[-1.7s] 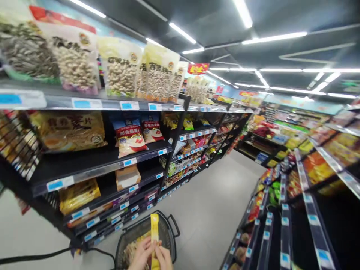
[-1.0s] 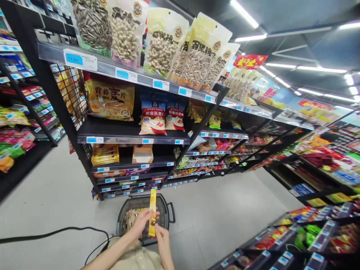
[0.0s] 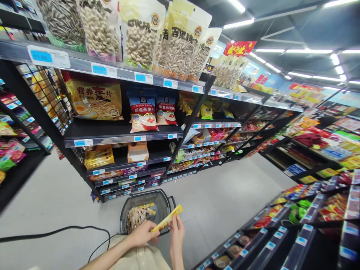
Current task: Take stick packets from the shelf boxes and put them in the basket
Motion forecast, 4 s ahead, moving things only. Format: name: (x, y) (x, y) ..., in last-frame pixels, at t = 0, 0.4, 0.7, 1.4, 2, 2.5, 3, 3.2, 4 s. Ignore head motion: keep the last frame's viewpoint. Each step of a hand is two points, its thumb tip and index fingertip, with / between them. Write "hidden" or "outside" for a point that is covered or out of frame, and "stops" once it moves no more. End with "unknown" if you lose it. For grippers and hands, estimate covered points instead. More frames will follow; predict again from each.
yellow stick packet: (166, 221) (166, 221) (166, 222) (167, 223) (169, 220) (168, 216) (167, 215) (166, 214) (153, 210)
left hand: (162, 234)/(156, 239) (161, 227)/(161, 231) (162, 230)/(158, 228) (162, 232)/(158, 227) (158, 231)/(162, 219) (159, 217)/(160, 220) (156, 218)/(157, 213) (156, 215)/(155, 213) (159, 213)/(156, 216)
right hand: (174, 215)/(171, 217) (168, 215)/(168, 211) (170, 215)/(166, 212) (171, 217)/(168, 212) (171, 217)/(173, 209) (167, 216)/(168, 214) (166, 216)/(168, 210) (166, 215)/(166, 212) (154, 215)/(158, 207)

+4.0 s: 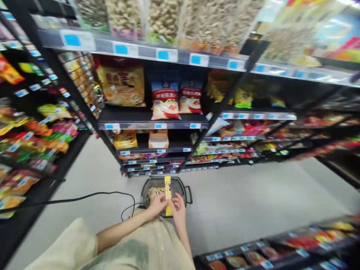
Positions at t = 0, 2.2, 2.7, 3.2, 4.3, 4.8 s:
yellow stick packet: (168, 196) (127, 143) (127, 144) (127, 142) hidden hidden
left hand: (173, 200)/(171, 201) (131, 142)/(132, 141) (135, 142)/(133, 143) (133, 142)/(132, 141) (148, 205)/(148, 208) (140, 210)/(141, 211)
right hand: (169, 201)/(173, 194) (155, 171)/(155, 174) (155, 174)/(156, 176) (157, 176)/(158, 178) (167, 208)/(165, 211) (180, 212)/(178, 212)

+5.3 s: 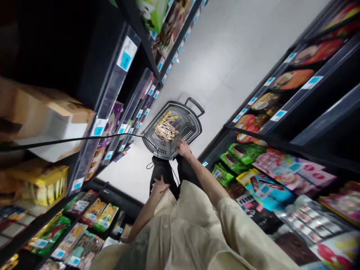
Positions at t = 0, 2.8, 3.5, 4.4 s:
yellow stick packet: hidden (224, 208) outside outside
right hand: (178, 147)/(176, 144) (257, 220)/(238, 191) outside/(261, 257) outside/(248, 256)

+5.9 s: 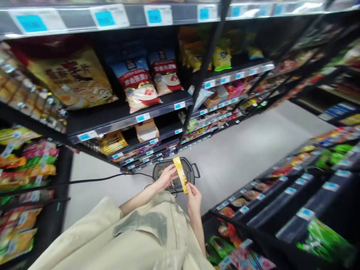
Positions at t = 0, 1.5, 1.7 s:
yellow stick packet: (181, 175) (119, 141) (112, 144)
left hand: (178, 168)/(179, 166) (123, 142)/(123, 142) (115, 139)/(114, 139)
right hand: (186, 184)/(185, 183) (145, 170)/(148, 171) (149, 170)/(151, 171)

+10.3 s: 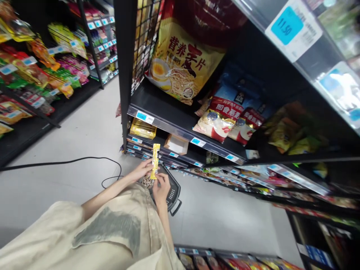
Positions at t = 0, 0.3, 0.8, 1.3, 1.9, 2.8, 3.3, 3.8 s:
yellow stick packet: (155, 161) (163, 170) (160, 172) (161, 172) (158, 165) (143, 131) stops
left hand: (156, 166)/(158, 160) (156, 171)/(162, 168) (153, 171)/(160, 170) (156, 175)/(158, 170) (151, 169)/(157, 166) (146, 131)/(150, 128) (150, 137)/(151, 132) (147, 134)/(145, 129)
right hand: (157, 179)/(153, 176) (158, 171)/(154, 179) (155, 171)/(152, 181) (156, 176)/(153, 181) (161, 174)/(158, 173) (159, 183)/(156, 181) (155, 185)/(153, 183) (151, 183)/(149, 183)

